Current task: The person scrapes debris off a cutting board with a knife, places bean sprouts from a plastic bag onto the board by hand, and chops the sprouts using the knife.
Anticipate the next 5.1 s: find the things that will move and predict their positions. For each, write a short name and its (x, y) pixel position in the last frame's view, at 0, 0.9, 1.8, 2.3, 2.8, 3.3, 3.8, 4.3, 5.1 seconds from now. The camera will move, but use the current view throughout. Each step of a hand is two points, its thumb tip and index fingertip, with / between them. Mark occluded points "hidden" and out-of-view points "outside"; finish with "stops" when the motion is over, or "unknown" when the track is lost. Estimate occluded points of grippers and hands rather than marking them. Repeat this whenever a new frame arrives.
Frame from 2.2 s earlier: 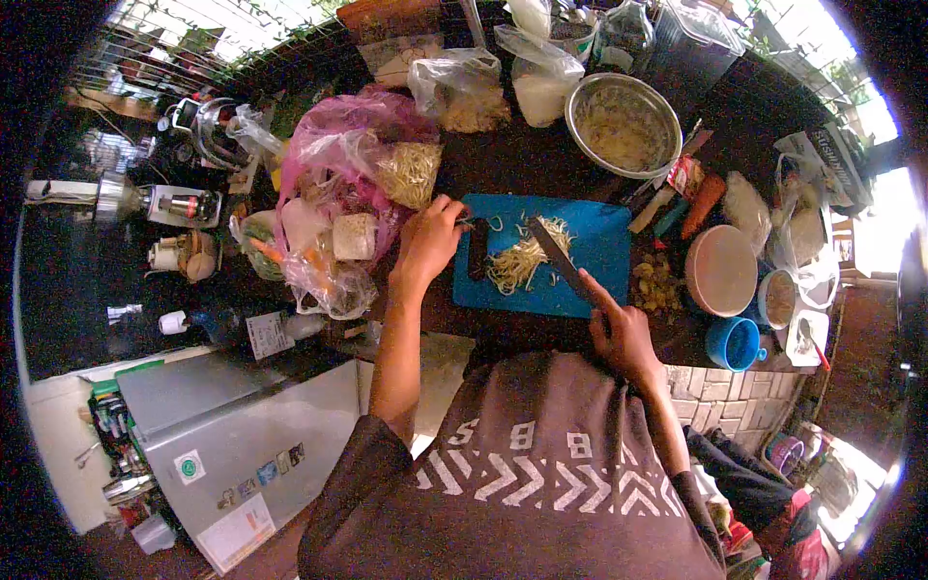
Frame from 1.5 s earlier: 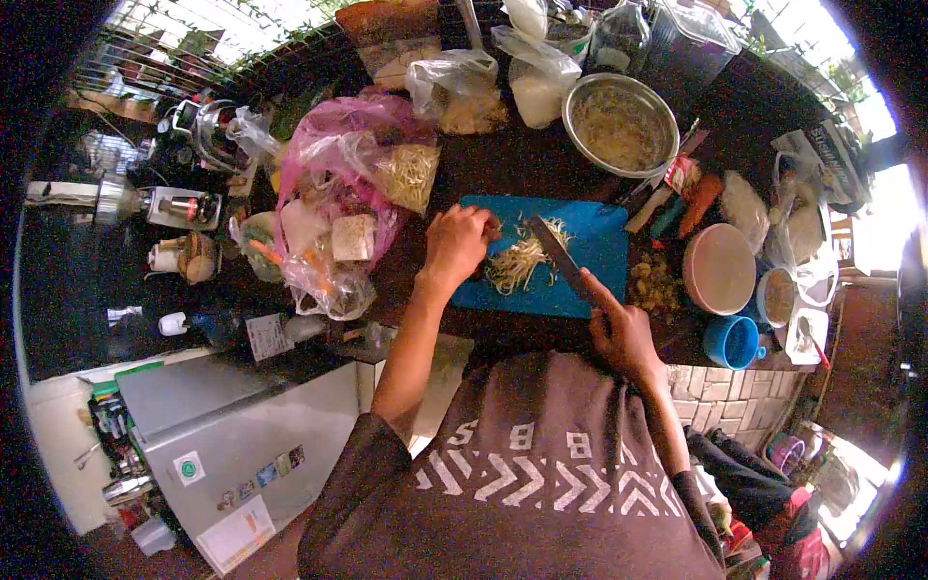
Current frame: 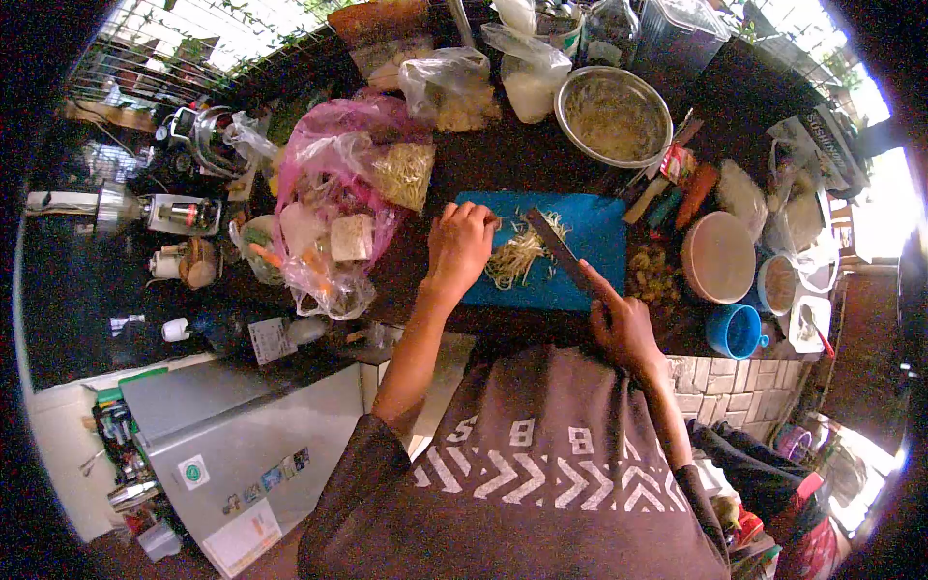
large dark-bladed kitchen knife: (570, 264) (564, 262) (568, 263) (572, 261) (557, 258) (578, 261) (587, 249) (549, 249) (612, 246)
pile of bean sprouts: (521, 251) (530, 246) (534, 244) (535, 242) (535, 239) (545, 236) (546, 230) (536, 234) (540, 237)
left hand: (492, 224)/(488, 221) (517, 250)/(508, 245) (519, 253)/(518, 242) (526, 265)/(523, 240) (523, 260)/(519, 247) (533, 255)/(530, 244) (537, 247)/(532, 237) (521, 257)/(513, 247) (535, 256)/(525, 241)
right hand: (598, 306)/(585, 260) (594, 304)/(581, 262) (597, 307)/(582, 264) (602, 305)/(588, 262) (590, 307)/(570, 262) (608, 308)/(593, 264) (614, 294)/(604, 252) (582, 292)/(558, 249) (628, 300)/(626, 259)

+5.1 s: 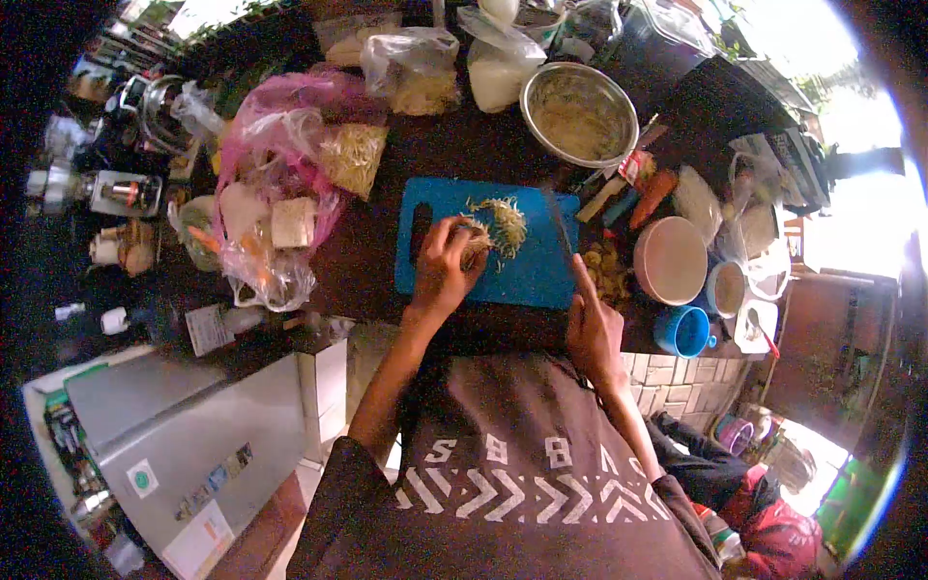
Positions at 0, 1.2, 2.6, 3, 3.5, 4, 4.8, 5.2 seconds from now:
large dark-bladed kitchen knife: (567, 245) (545, 282) (505, 140) stops
small teal knife: (621, 206) (621, 206) (621, 206) (636, 213) (657, 224) (539, 253) (510, 260) (502, 253)
left hand: (484, 250)/(476, 234) (514, 298)/(503, 213) (411, 237)/(419, 218) (443, 232)/(461, 221) (449, 240)/(457, 226) (468, 251)/(458, 230) (478, 252)/(477, 242) (479, 251)/(477, 242)
right hand: (578, 298)/(578, 258) (552, 331)/(542, 295) (602, 219)/(606, 214) (611, 200)/(630, 189) (683, 231)/(679, 223) (552, 289)/(530, 271) (522, 286)/(527, 273) (512, 281)/(523, 274)

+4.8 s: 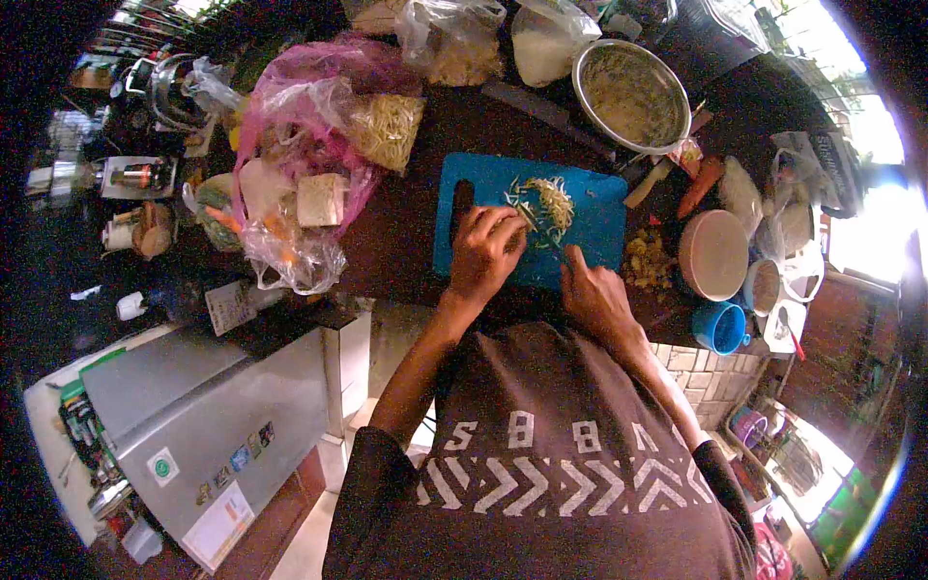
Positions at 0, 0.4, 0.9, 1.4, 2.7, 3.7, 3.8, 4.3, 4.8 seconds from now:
small teal knife: (555, 244) (547, 236) (554, 234) (551, 227) (567, 227) (547, 243) (545, 235) (541, 230) (532, 232)
right hand: (564, 271)/(570, 257) (554, 264)/(565, 257) (563, 272)/(577, 266) (566, 270)/(566, 240) (573, 261)/(566, 222) (576, 282)/(553, 244) (574, 279)/(554, 243) (564, 271)/(549, 230) (562, 276)/(539, 235)

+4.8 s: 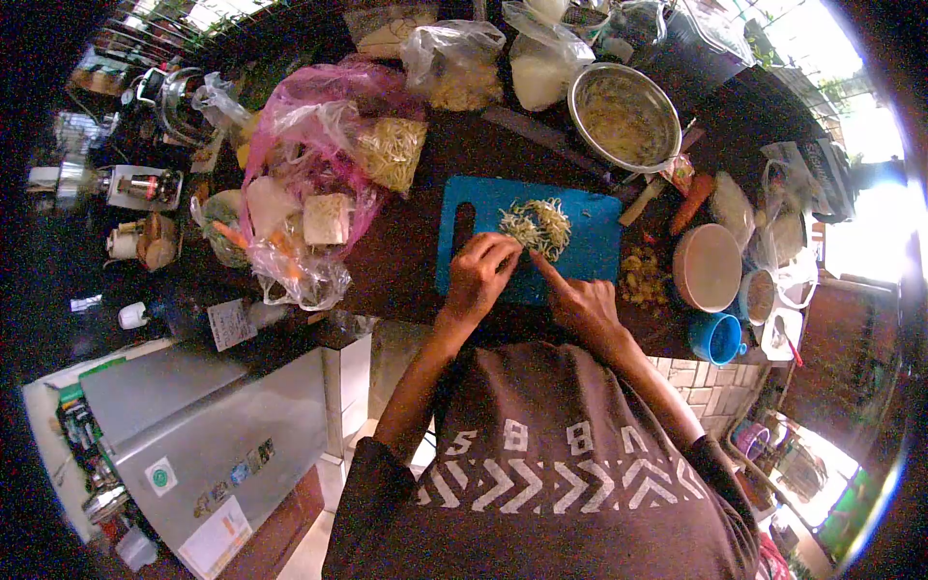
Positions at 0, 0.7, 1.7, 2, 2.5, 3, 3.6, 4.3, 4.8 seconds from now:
small teal knife: (531, 251) (533, 253) (534, 251) (539, 254) (545, 253) (555, 239) (544, 246) stops
right hand: (560, 294)/(538, 254) (560, 290)/(542, 252) (561, 288)/(539, 252) (571, 293)/(549, 254) (574, 290)/(553, 252) (573, 277)/(561, 240) (566, 283)/(547, 242) (565, 289)/(548, 247) (569, 291)/(549, 250)

